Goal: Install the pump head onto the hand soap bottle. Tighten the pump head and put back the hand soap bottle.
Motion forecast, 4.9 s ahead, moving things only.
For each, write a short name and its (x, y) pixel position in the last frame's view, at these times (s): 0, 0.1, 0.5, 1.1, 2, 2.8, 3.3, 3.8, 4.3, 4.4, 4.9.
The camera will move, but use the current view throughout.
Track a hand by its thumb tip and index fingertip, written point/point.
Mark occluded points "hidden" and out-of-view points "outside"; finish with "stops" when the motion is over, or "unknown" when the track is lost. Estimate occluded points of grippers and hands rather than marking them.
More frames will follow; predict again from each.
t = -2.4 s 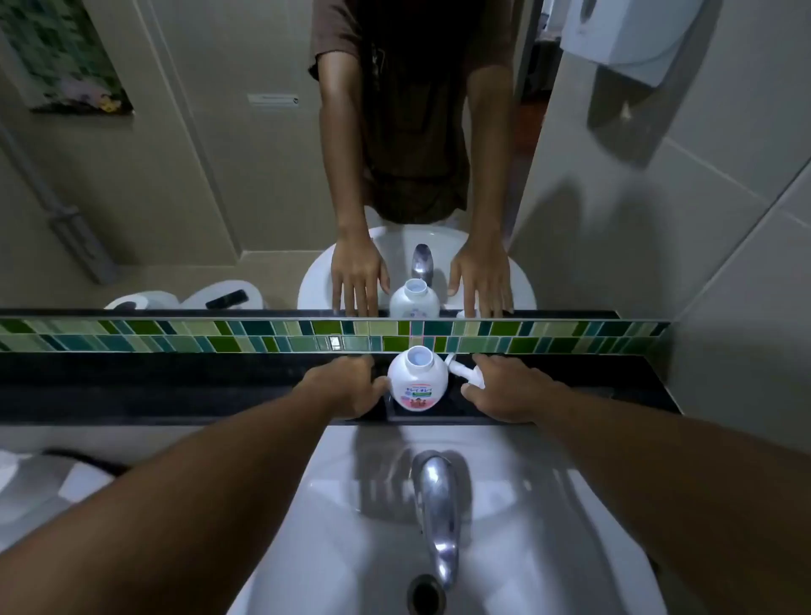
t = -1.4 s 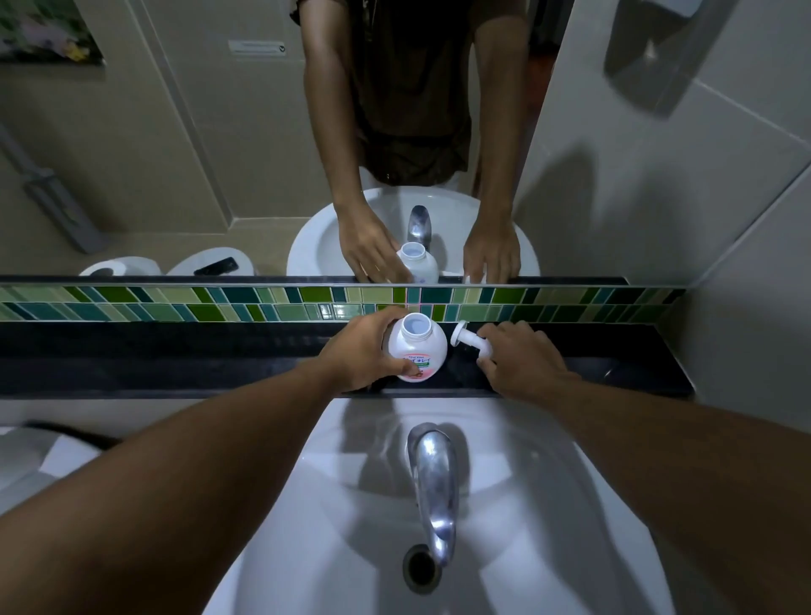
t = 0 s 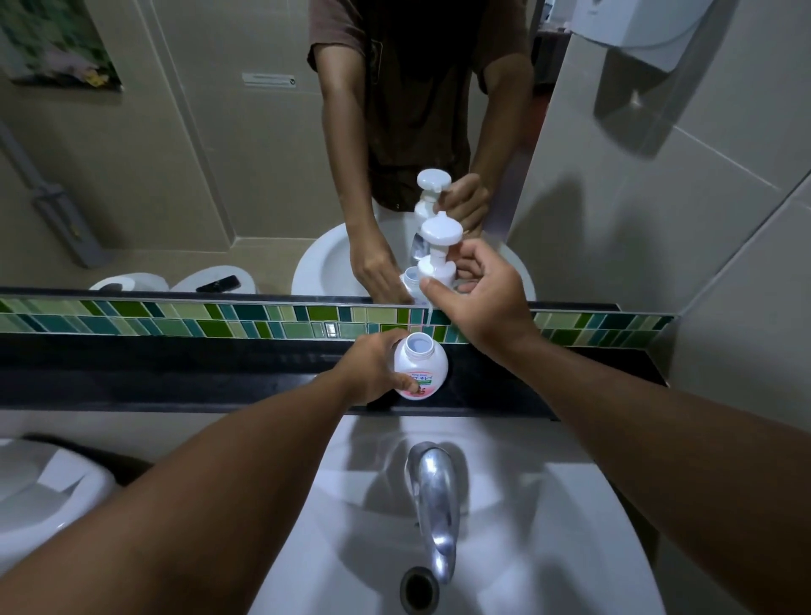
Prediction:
white pump head: (438, 254) (430, 270) (418, 320) (421, 331) stops
right hand: (424, 282)/(440, 259) (419, 297)/(435, 277) (408, 346)/(424, 324) (388, 357)/(434, 338) (411, 363)/(426, 329) (440, 339)/(429, 296) (400, 347)/(435, 345) (428, 353)/(453, 330) (406, 344)/(419, 330) (399, 340)/(423, 332) (404, 359)/(453, 346)

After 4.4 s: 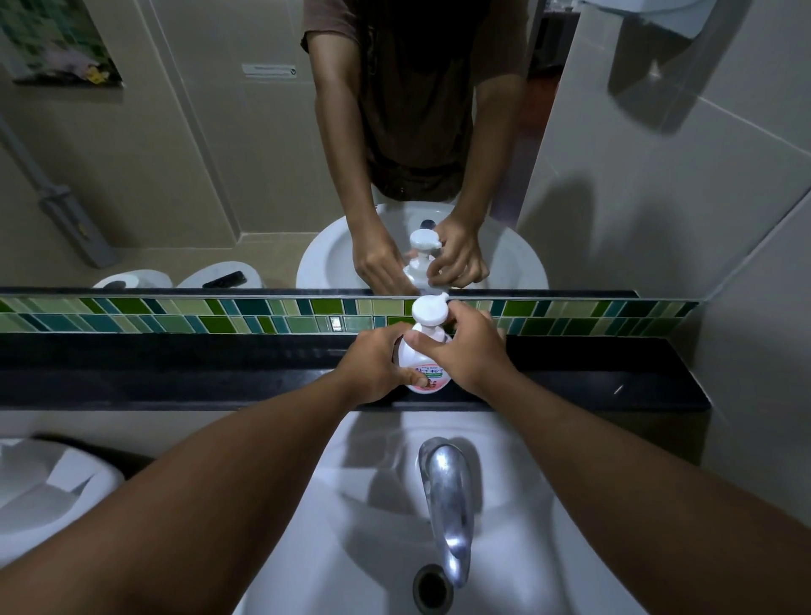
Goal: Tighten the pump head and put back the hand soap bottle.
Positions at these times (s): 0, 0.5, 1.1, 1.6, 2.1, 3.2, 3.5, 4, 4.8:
right hand: (406, 333)/(431, 324) (413, 352)/(463, 338) (412, 358)/(432, 327) (418, 354)/(432, 308) (421, 343)/(430, 325) (407, 330)/(428, 289) (422, 321)/(426, 289) (421, 319)/(425, 286) (437, 360)/(451, 325)

